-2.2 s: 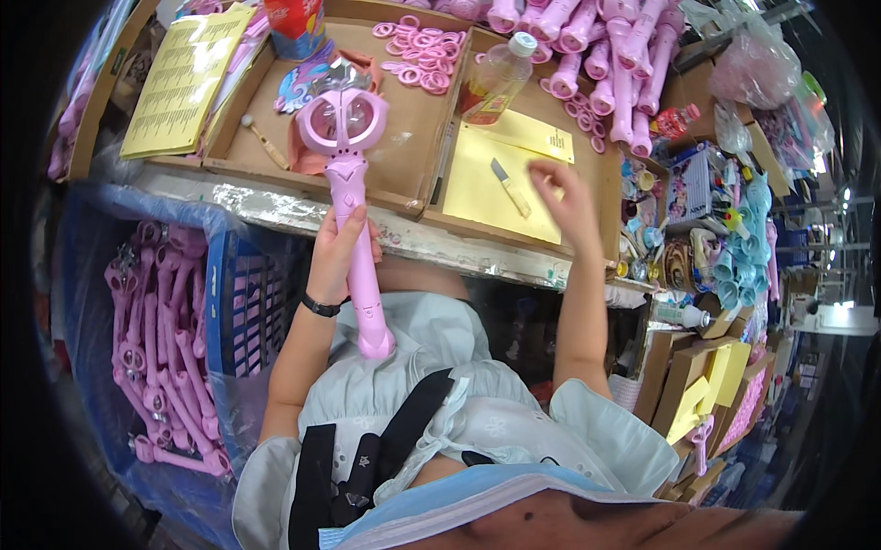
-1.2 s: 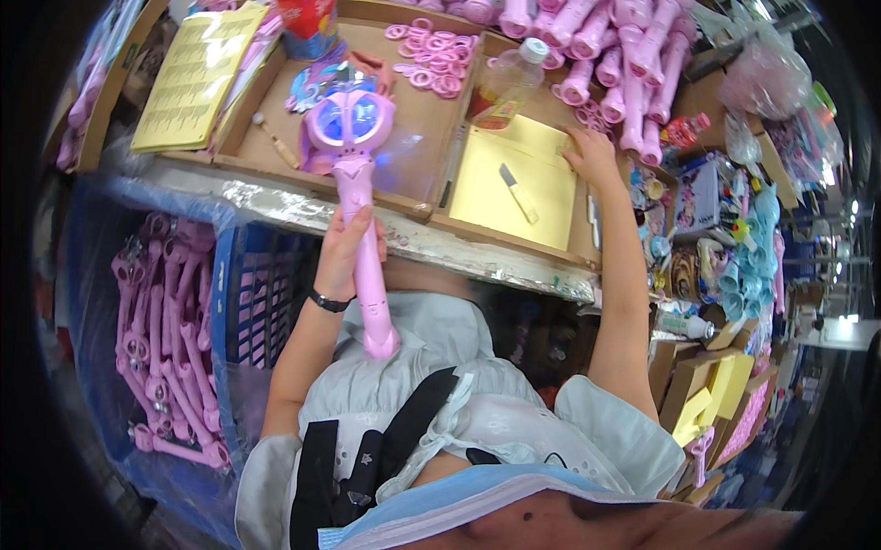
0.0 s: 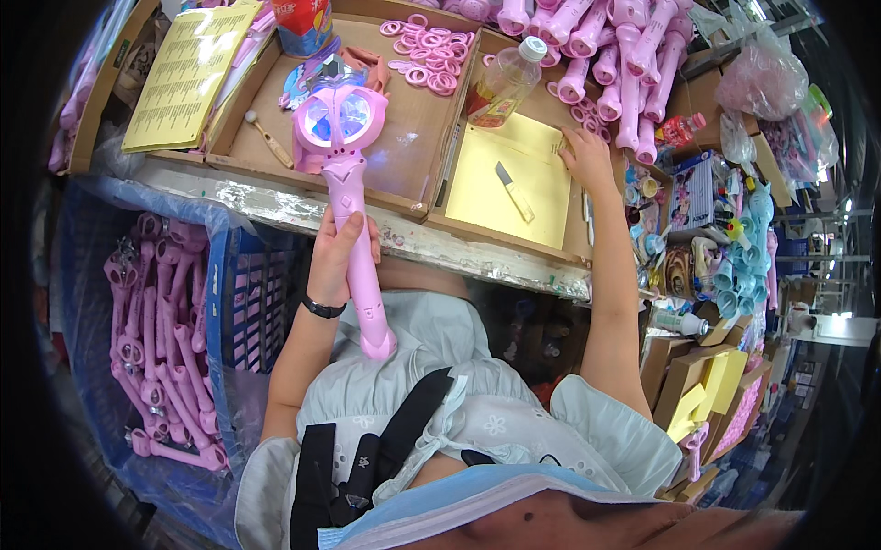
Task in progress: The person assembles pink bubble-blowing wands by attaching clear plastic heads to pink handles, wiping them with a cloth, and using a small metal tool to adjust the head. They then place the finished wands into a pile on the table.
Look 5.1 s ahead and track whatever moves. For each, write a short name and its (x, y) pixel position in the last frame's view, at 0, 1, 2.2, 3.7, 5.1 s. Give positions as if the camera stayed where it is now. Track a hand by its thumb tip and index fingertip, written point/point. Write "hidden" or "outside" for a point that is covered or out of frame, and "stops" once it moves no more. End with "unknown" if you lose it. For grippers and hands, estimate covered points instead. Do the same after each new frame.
pink bubble wand: (351, 220) (352, 220) (349, 219) (275, 275) hidden
clear printed label sticker: hidden hidden (560, 151) (347, 275) hidden
left hand: (357, 213)/(358, 208) (357, 211)/(358, 208) (355, 209)/(357, 207) (292, 285)/(261, 228) unknown
right hand: (563, 151)/(566, 129) (565, 145)/(565, 125) (565, 160)/(571, 151) (395, 249)/(398, 243) unknown

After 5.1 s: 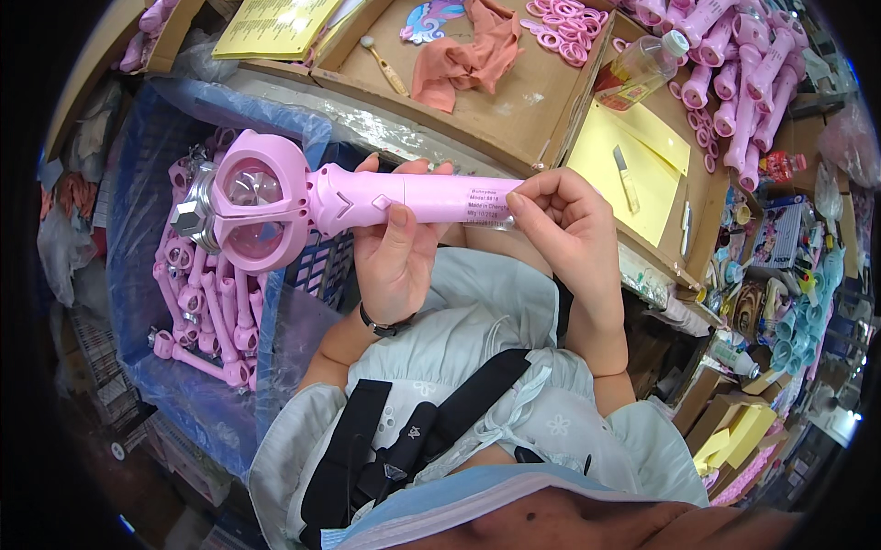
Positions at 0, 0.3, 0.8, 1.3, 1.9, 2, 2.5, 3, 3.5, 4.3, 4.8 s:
pink bubble wand: hidden (379, 199) (379, 200) (380, 201) (379, 215) (378, 215) (448, 61) (506, 48) (491, 85) (452, 76) outside
clear printed label sticker: hidden (486, 205) (485, 206) (485, 206) (481, 205) (481, 208) (488, 189) (501, 165) (505, 183) (481, 175) (643, 19)

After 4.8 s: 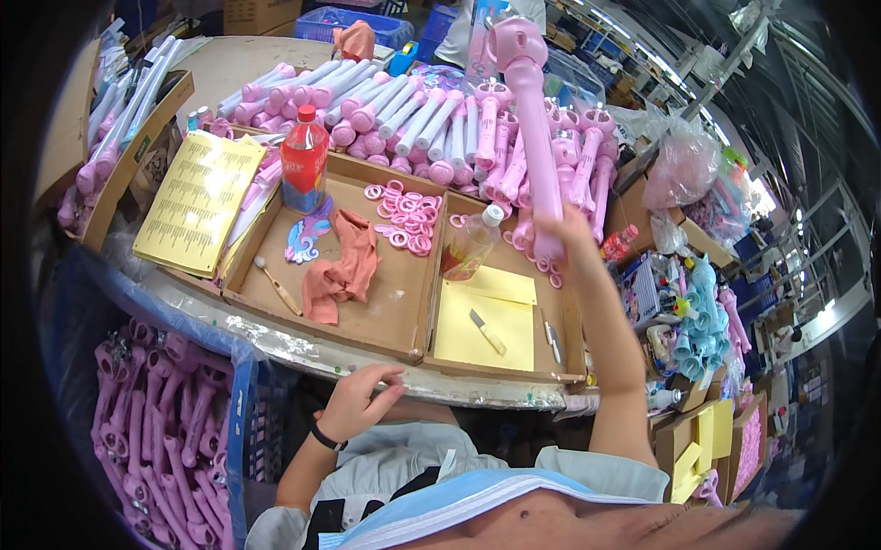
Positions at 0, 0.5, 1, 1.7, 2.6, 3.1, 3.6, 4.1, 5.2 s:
pink bubble wand: (533, 131) (521, 114) (510, 108) (516, 128) (486, 207) (509, 195) (545, 192) (562, 195) (508, 118)
clear printed label sticker: (466, 200) (518, 111) (509, 114) hidden hidden hidden hidden hidden hidden
pink bubble wand: (588, 158) (588, 158) (588, 158) (588, 158) (588, 158) (588, 158) (588, 158) (548, 257) (563, 264)
left hand: (401, 390)/(399, 369) (354, 378)/(352, 367) (371, 381)/(365, 367) (353, 427)/(347, 414) (467, 264)/(435, 214) (456, 273)/(427, 229) (469, 284)/(464, 252) (503, 300)/(509, 284) (500, 300)/(506, 283)
right hand: (536, 224)/(529, 212) (505, 128)/(506, 132) (500, 137)/(513, 125) (520, 143)/(521, 135) (490, 277)/(511, 252) (501, 266)/(521, 243) (533, 258)/(550, 240) (546, 257)/(556, 241) (498, 142)/(511, 137)

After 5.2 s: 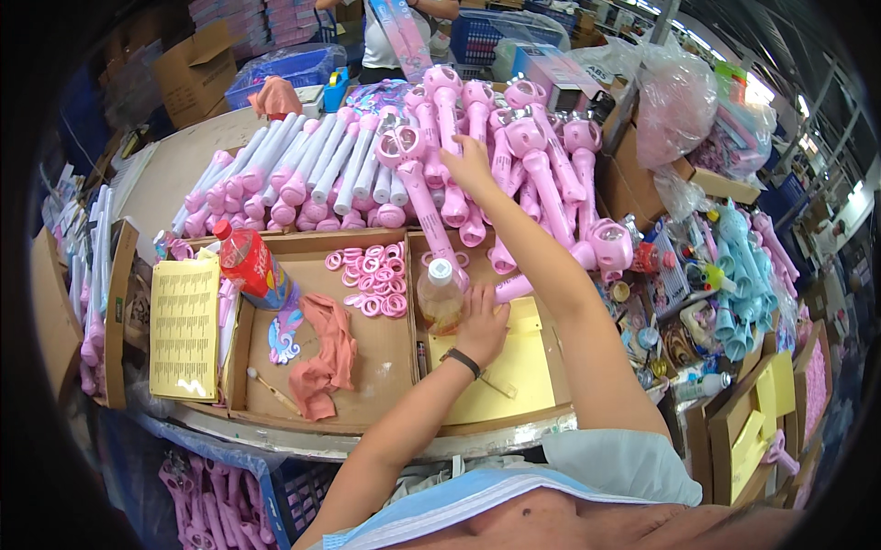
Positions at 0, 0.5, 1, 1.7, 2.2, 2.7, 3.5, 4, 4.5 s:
pink bubble wand: (564, 267) (573, 274) (581, 210) (559, 121) (551, 110) stops
pink bubble wand: (420, 197) (420, 197) (420, 197) (420, 197) (420, 197) (420, 197) (420, 197) (418, 189) (422, 165)
small red-capped drink bottle: (650, 257) (650, 257) (650, 257) (650, 257) (652, 259) (641, 216) (632, 219) stops
left hand: (504, 327)/(506, 308) (505, 327)/(519, 315) (528, 327)/(514, 291) (532, 376)/(535, 367) (525, 373)/(527, 364) (519, 370)/(518, 362) (521, 371)/(519, 362) (520, 365)/(522, 355) (525, 366)/(524, 356)
right hand: (443, 156)/(458, 141) (537, 296)/(540, 298) (541, 260)/(567, 233) (556, 132)/(558, 134) (637, 254)/(639, 258) (615, 221)/(645, 213) (618, 224)/(653, 211) (434, 240)/(448, 241) (444, 202)/(444, 205)

